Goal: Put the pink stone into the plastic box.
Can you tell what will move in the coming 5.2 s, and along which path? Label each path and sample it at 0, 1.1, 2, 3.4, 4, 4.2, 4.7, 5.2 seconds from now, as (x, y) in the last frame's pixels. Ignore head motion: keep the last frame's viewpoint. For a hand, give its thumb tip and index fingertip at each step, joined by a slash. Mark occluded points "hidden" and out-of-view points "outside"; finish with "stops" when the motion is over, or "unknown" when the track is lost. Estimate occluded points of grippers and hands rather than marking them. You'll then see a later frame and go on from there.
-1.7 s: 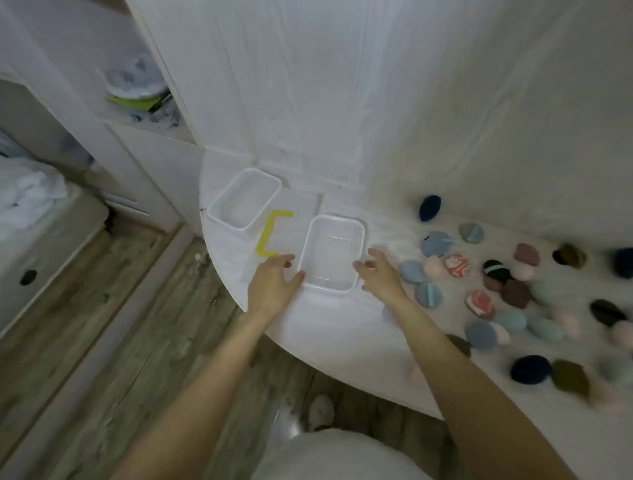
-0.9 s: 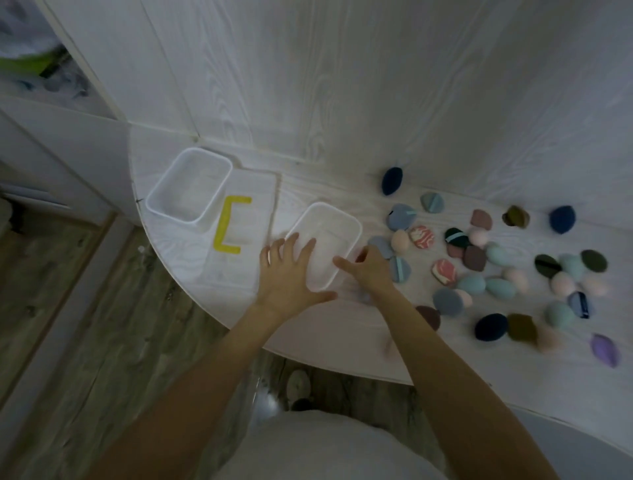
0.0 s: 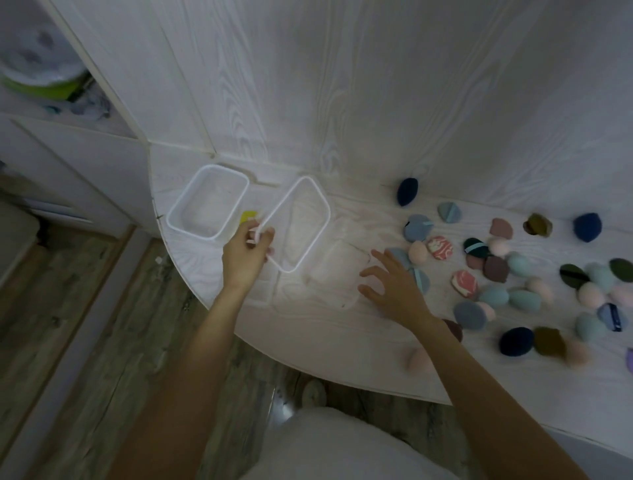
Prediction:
clear plastic box: (338, 271) (338, 271) (338, 271) (338, 271) (347, 276) stops
white-rimmed clear lid: (293, 225) (310, 236) stops
pink egg-shaped stone: (417, 251) (416, 251) (345, 298) hidden hidden hidden hidden hidden
pink egg-shaped stone: (486, 312) (485, 308) (432, 275) (352, 295) hidden hidden hidden hidden
pink egg-shaped stone: (419, 360) (419, 360) (419, 360) (413, 353) (360, 299) (360, 292) (369, 292) (369, 292)
pink egg-shaped stone: hidden (489, 386) (489, 386) (489, 386) (489, 386) (489, 386) (489, 386) (457, 321)
left hand: (269, 230)/(263, 228) (424, 246)/(407, 235) (360, 295)/(349, 284) (354, 316)/(345, 296) (365, 319)/(349, 306) (364, 319)/(351, 282) (359, 320)/(360, 286) (360, 325)/(362, 293)
right hand: (360, 285)/(363, 276) (486, 329)/(483, 308) (432, 284)/(429, 265) (417, 362)/(400, 345) (364, 281)/(367, 276) (365, 277)/(362, 283) (469, 347)/(479, 330) (443, 324)/(449, 307)

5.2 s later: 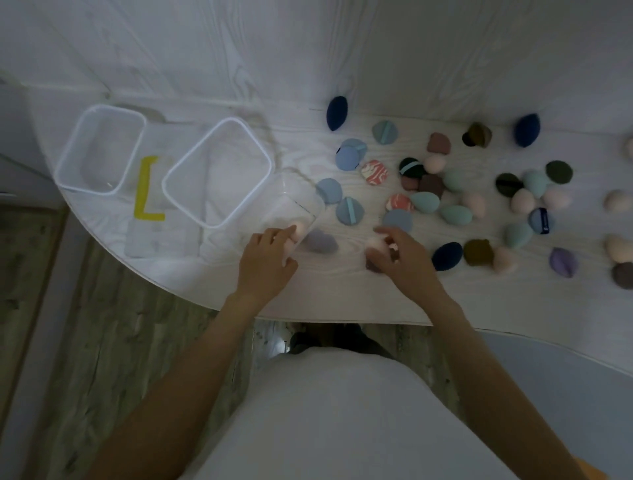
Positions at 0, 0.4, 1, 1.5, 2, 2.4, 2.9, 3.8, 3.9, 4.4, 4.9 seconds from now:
clear plastic box: (281, 211) (281, 211) (281, 211) (281, 211) (281, 211) (281, 211) (281, 211) (281, 211) (281, 211) (281, 211) (273, 226)
pink egg-shaped stone: (379, 245) (299, 209) (306, 216) stops
pink egg-shaped stone: (435, 163) (435, 163) (435, 163) (435, 163) (435, 163) (442, 160) (335, 200) (261, 240) (261, 241) hidden hidden
pink egg-shaped stone: (474, 204) (474, 204) (474, 204) (474, 204) (474, 204) (474, 202) (430, 207) (329, 211) (329, 211) (292, 208) (263, 232)
left hand: (288, 262)/(289, 231) (288, 264)/(292, 233) (291, 261)/(289, 227) (300, 245)/(287, 225) (426, 189)/(419, 182) (442, 161)/(437, 142) (351, 213)/(336, 191) (250, 256)/(255, 244) (251, 252)/(254, 239) (278, 257)/(258, 242) (282, 268)/(256, 239)
right hand: (365, 250)/(373, 232) (304, 207)/(292, 197) (310, 204)/(310, 208) (312, 206)/(303, 207) (479, 218)/(477, 208) (479, 208)/(486, 208) (442, 212)/(432, 190) (337, 217)/(323, 198) (338, 218)/(323, 198) (294, 213)/(289, 191) (256, 231)/(267, 221)

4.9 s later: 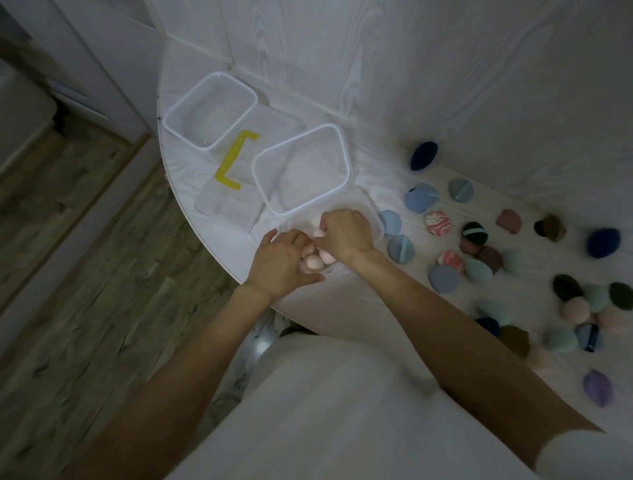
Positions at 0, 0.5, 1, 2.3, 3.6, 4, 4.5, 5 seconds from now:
clear plastic box: (328, 234) (329, 230) (338, 231) (414, 253) (355, 220) (344, 226) stops
pink egg-shaped stone: (319, 236) (321, 234) (347, 241) (334, 252) stops
pink egg-shaped stone: (576, 310) (576, 310) (576, 310) (570, 292) (338, 230) stops
pink egg-shaped stone: (538, 357) (538, 357) (538, 357) (586, 346) (371, 200) (349, 217) stops
left hand: (324, 276)/(309, 239) (328, 269)/(314, 230) (334, 233)/(342, 228) (584, 302)/(581, 285) (357, 243)/(339, 225) (353, 268)/(340, 223) (352, 271)/(341, 222) (355, 250)/(337, 219)
right hand: (313, 232)/(325, 227) (329, 230)/(321, 219) (361, 218)/(353, 209) (575, 348)/(593, 337) (366, 211)/(374, 193) (361, 229)/(361, 230) (362, 231)/(365, 230) (360, 226)/(358, 223)

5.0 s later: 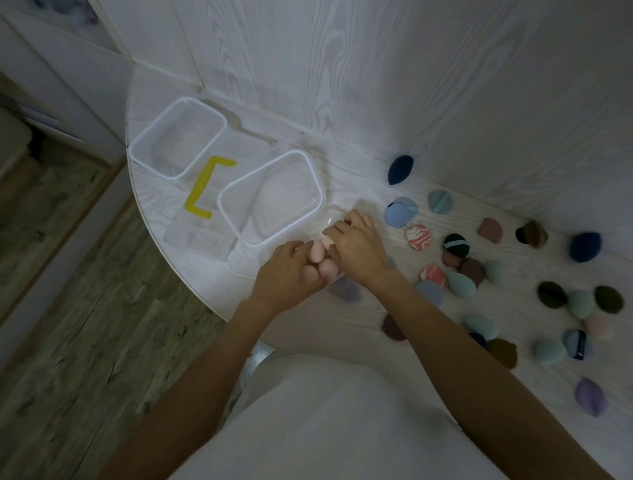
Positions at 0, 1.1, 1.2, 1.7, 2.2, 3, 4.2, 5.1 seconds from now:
pink egg-shaped stone: (316, 251) (334, 257) stops
pink egg-shaped stone: (599, 327) (599, 327) (599, 327) (609, 334) (526, 315) (327, 228) (335, 228) hidden
peach egg-shaped stone: outside outside outside outside (562, 349) (391, 259) (367, 221) (315, 236)
left hand: (331, 275)/(314, 242) (536, 333)/(542, 328) (570, 338)/(583, 326) (596, 331)/(619, 326) (532, 327)/(535, 307) (333, 238)/(325, 226) (326, 251)/(321, 230) (328, 271)/(322, 274)
right hand: (337, 247)/(335, 244) (581, 384)/(580, 369) (630, 406)/(618, 392) outside (545, 347)/(560, 323) (382, 267)/(389, 247) (359, 232)/(363, 209) (322, 241)/(311, 225)

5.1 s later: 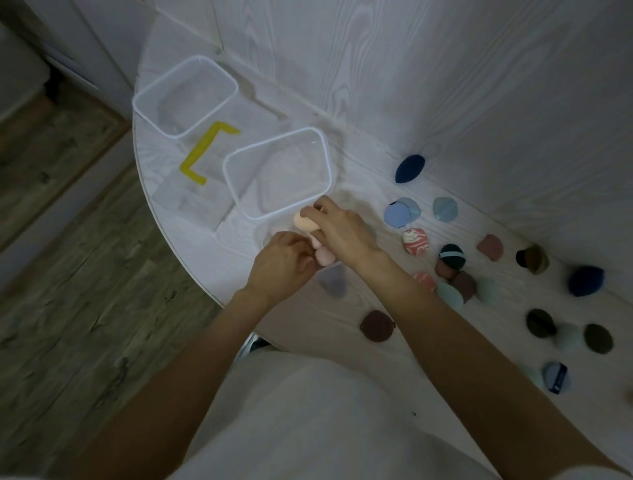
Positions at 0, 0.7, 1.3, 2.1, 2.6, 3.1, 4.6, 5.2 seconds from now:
clear plastic box: (302, 240) (308, 244) (311, 241) (319, 241) stops
peach egg-shaped stone: (307, 221) (315, 226) (322, 222) stops
pink egg-shaped stone: outside outside outside outside outside outside (298, 218) hidden
pink egg-shaped stone: outside outside outside outside outside outside (274, 224) (277, 223)
left hand: (314, 259)/(309, 261) (318, 283)/(318, 251) (335, 273)/(329, 235) (569, 382)/(579, 377) outside outside (275, 236)/(270, 215) (279, 235)/(272, 214)
right hand: (314, 228)/(306, 210) (324, 224)/(324, 217) (341, 223)/(335, 218) (589, 429)/(581, 416) outside outside (307, 237)/(299, 229) (305, 245)/(309, 245)

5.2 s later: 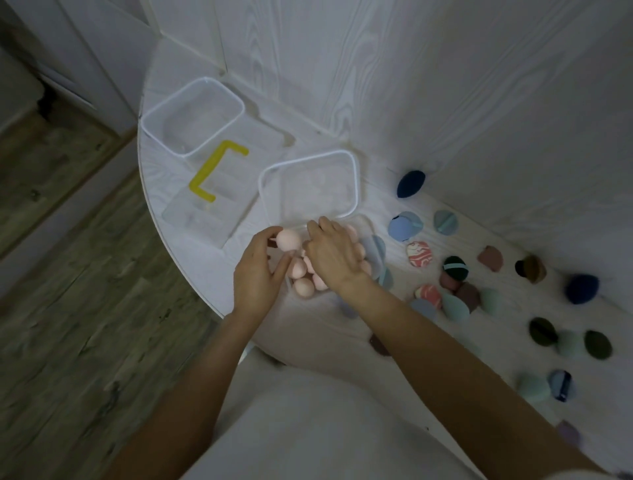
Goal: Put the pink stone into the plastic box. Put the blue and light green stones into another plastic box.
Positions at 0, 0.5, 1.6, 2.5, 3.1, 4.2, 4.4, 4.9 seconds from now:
clear plastic box: (330, 258) (328, 257) (323, 257) (325, 255) (325, 262) (358, 173) stops
white-rimmed clear lid: (310, 190) (310, 190) (310, 190) (329, 216) (323, 254) (361, 166) stops
clear case with yellow handle: (226, 179) (226, 179) (226, 179) (226, 179) (226, 179) (226, 179) (226, 179) (253, 201)
pink egg-shaped stone: (304, 287) (304, 287) (304, 287) (304, 287) (301, 286) (331, 175) hidden hidden
pink egg-shaped stone: hidden hidden hidden (320, 276) (322, 282) (350, 178) hidden hidden
pink egg-shaped stone: (337, 273) (337, 273) (337, 273) (337, 273) (337, 275) (365, 188) hidden hidden
pink egg-shaped stone: (298, 268) (298, 268) (298, 268) (298, 268) (290, 265) (328, 166) stops
pink egg-shaped stone: hidden hidden hidden (313, 259) (312, 264) (347, 167) stops
pink egg-shaped stone: (330, 257) (330, 257) (330, 257) (330, 257) (330, 260) (364, 174) stops
pink egg-shaped stone: (345, 253) (345, 253) (345, 253) (345, 253) (351, 254) (378, 191) (383, 180) (383, 180)
pink egg-shaped stone: (348, 234) (348, 234) (348, 234) (348, 234) (346, 236) (384, 159) stops
peach egg-shaped stone: (328, 239) (328, 239) (328, 239) (328, 239) (327, 240) (366, 158) stops
pink egg-shaped stone: hidden hidden hidden (310, 240) (309, 244) (350, 152) stops
pink egg-shaped stone: (289, 240) (293, 244) (291, 250) (293, 243) (291, 248) (334, 149) stops
left hand: (290, 251)/(282, 231) (297, 254)/(286, 230) (298, 273)/(277, 236) (266, 201)/(285, 218) (310, 275)/(277, 232) (326, 171)/(319, 154) (279, 185)/(273, 164) (256, 259)/(236, 214)
right hand: (314, 260)/(318, 260) (294, 250)/(288, 222) (302, 256)/(305, 258) (403, 196)/(376, 192) (345, 286)/(358, 240) (370, 190)/(380, 173) (335, 210)/(329, 202) (303, 241)/(301, 211)

